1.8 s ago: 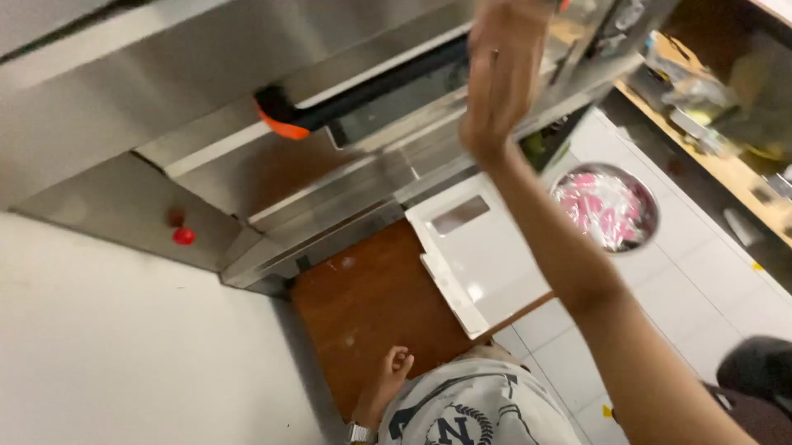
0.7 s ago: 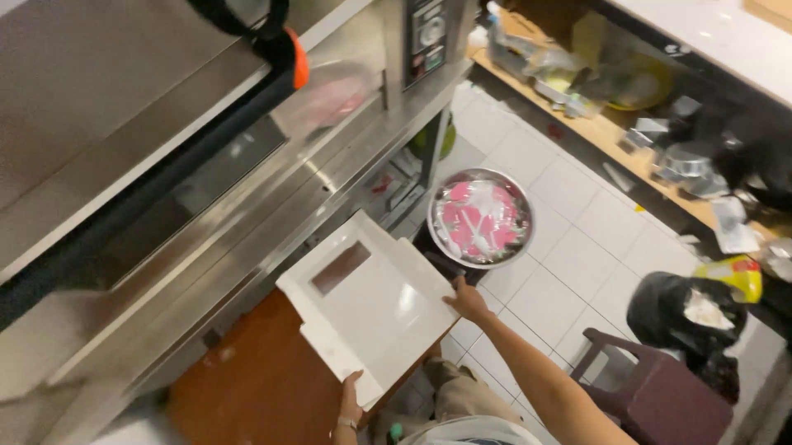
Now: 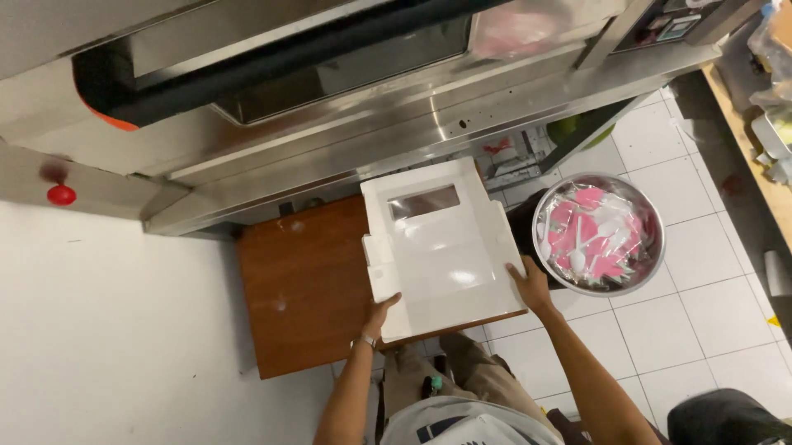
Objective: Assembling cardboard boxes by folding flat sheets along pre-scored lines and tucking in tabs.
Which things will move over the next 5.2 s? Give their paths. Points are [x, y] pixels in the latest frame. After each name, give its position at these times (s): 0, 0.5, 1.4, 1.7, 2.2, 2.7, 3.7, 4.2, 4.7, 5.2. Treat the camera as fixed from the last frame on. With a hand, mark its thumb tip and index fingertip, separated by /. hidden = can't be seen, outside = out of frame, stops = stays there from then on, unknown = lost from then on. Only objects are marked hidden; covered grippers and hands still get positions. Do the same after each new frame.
stack of flat white box sheets: [442, 250] [442, 247] [459, 246] [465, 235] stops
white cardboard window box: hidden hidden hidden hidden hidden [304, 167] [257, 328] [338, 312] [414, 277] [430, 278]
pink and white plastic cutlery packet: hidden hidden hidden hidden hidden hidden hidden hidden [449, 283] [583, 265]
left hand: [406, 290]/[382, 290] [405, 286]/[387, 294] [409, 303]/[391, 290] [372, 313]/[362, 304] unknown
right hand: [503, 262]/[513, 262] [509, 266]/[520, 271] [505, 265]/[527, 245] [384, 217]/[373, 187] unknown

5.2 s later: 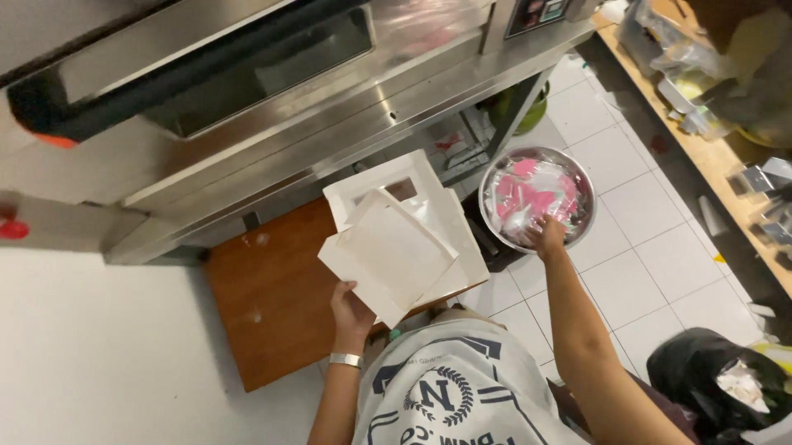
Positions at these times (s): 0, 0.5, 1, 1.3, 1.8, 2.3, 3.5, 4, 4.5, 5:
white cardboard window box: [387, 256] [377, 255] [347, 278] [304, 312] [260, 345] [217, 361] [259, 308] [268, 292] [294, 293] [271, 275]
left hand: [354, 278]/[360, 260] [373, 291]/[369, 279] [328, 290]/[332, 291] [317, 289]/[328, 284] [274, 314]/[277, 301] [254, 337]/[251, 318] [287, 299]/[287, 294] [296, 281]/[294, 277] [253, 268]/[293, 263] [269, 267]/[293, 270]
right hand: [539, 215]/[539, 216] [410, 238]/[412, 223] [361, 269]/[365, 239] [318, 312]/[309, 273] [281, 320]/[278, 293] [250, 346]/[245, 326] [297, 292]/[296, 295] [307, 276]/[307, 277] [308, 296]/[307, 296] [291, 279]/[289, 252]

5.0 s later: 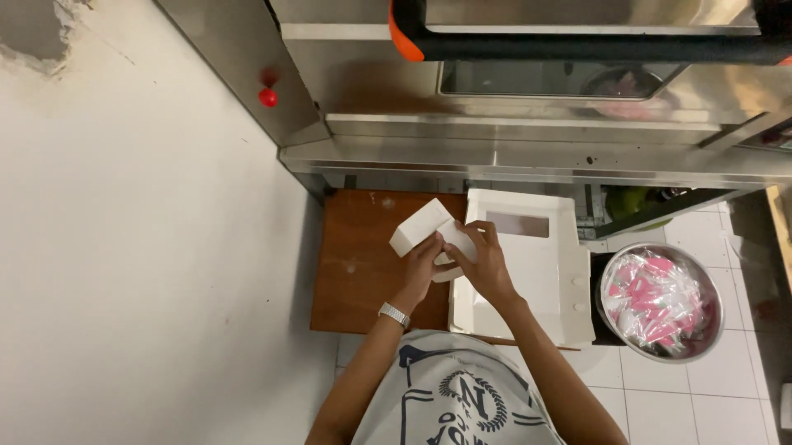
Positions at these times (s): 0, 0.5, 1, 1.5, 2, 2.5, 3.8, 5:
white cardboard window box: [433, 237] [417, 224] [420, 253] [443, 240] [406, 254] [391, 269] [388, 247] [426, 264]
left hand: [440, 230]/[453, 243] [441, 227]/[447, 221] [453, 250]/[453, 260] [450, 257]/[449, 254] [435, 248]/[436, 244] [445, 242]/[447, 236] [447, 254]/[445, 215] [429, 243]/[430, 243]
right hand: [449, 250]/[458, 226] [447, 261]/[456, 228] [458, 254]/[457, 244] [464, 256]/[461, 244] [437, 264]/[441, 238] [445, 250]/[453, 230] [446, 251]/[457, 223] [452, 254]/[445, 234]

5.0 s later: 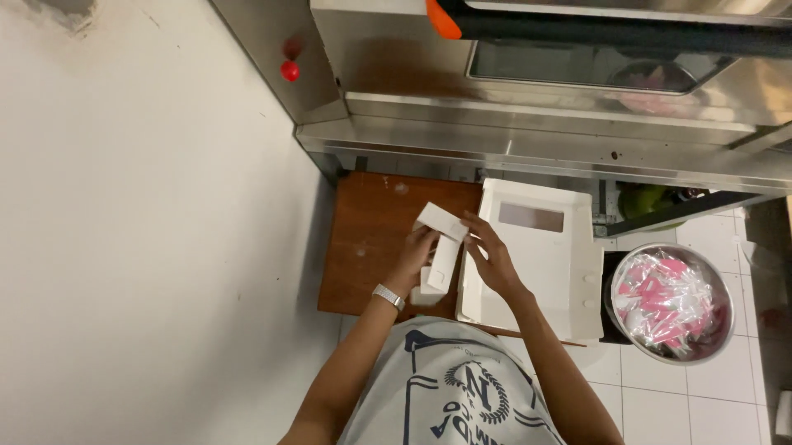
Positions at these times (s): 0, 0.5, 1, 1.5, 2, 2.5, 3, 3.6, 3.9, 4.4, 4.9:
white cardboard window box: [439, 251] [423, 196] [429, 228] [417, 248] [408, 247] [406, 234] [399, 223] [427, 207] [420, 206] [416, 205] [409, 239]
left hand: [442, 230]/[444, 230] [422, 220]/[430, 220] [440, 225]/[439, 219] [435, 240]/[432, 232] [438, 246]/[431, 241] [449, 248]/[446, 251] [443, 240]/[439, 246] [449, 213]/[441, 208] [449, 243]/[448, 217] [455, 249]/[453, 221] [457, 248]/[450, 249]
right hand: [467, 242]/[462, 222] [446, 279]/[451, 225] [453, 236]/[471, 210] [458, 246]/[465, 213] [462, 248]/[468, 227] [465, 236]/[466, 236] [469, 233]/[468, 233] [456, 246]/[470, 231] [455, 247]/[470, 234] [455, 250]/[469, 232] [463, 247]/[462, 239]

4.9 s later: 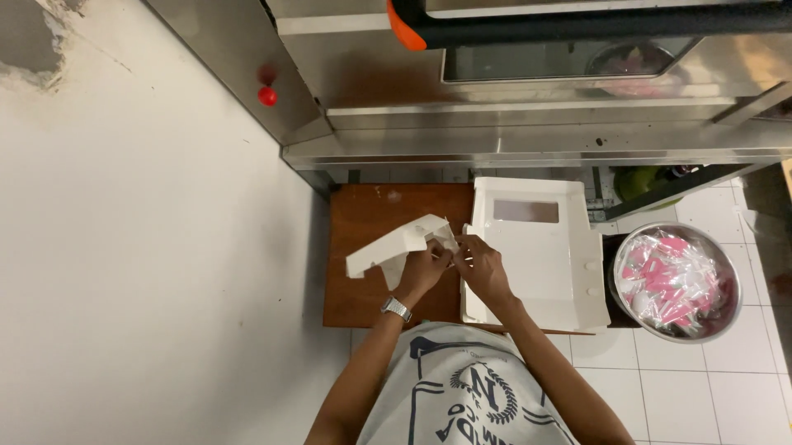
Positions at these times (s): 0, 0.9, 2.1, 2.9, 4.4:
white cardboard window box: [403, 247] [427, 251] [420, 251] [425, 253] [412, 253]
left hand: [452, 250]/[445, 252] [380, 223]/[384, 226] [459, 243]/[454, 242] [439, 239]/[435, 237] [409, 289]/[412, 277]
right hand: [458, 249]/[456, 241] [447, 312]/[453, 247] [467, 239]/[469, 241] [469, 232]/[469, 237] [422, 289]/[419, 281]

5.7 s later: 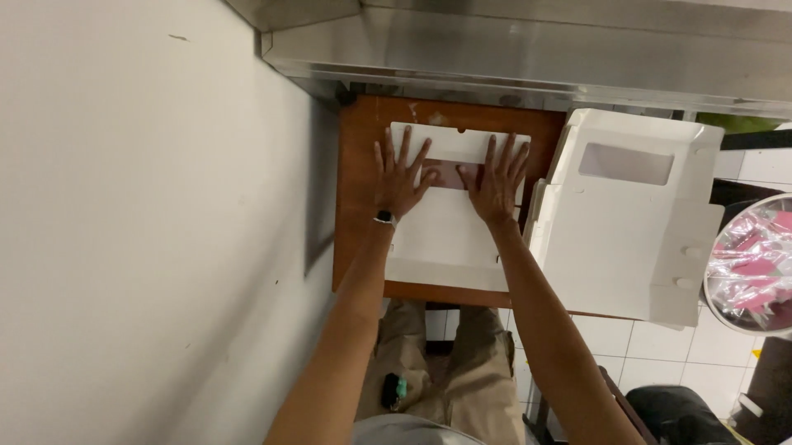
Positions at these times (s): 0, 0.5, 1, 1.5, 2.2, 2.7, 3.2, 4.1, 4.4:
white cardboard window box: [454, 206] [451, 207] [445, 211] [442, 210] [445, 243] stops
white cardboard window box: hidden hidden hidden hidden hidden hidden hidden outside [757, 417]
left hand: [435, 171]/[430, 138] [431, 220]/[425, 186] [410, 244]/[401, 214] [405, 262]/[389, 230] [421, 275]/[403, 246] unknown
right hand: [459, 167]/[492, 134] [461, 217]/[485, 187] [452, 260]/[484, 231] [451, 265]/[489, 239] outside/[783, 243] unknown

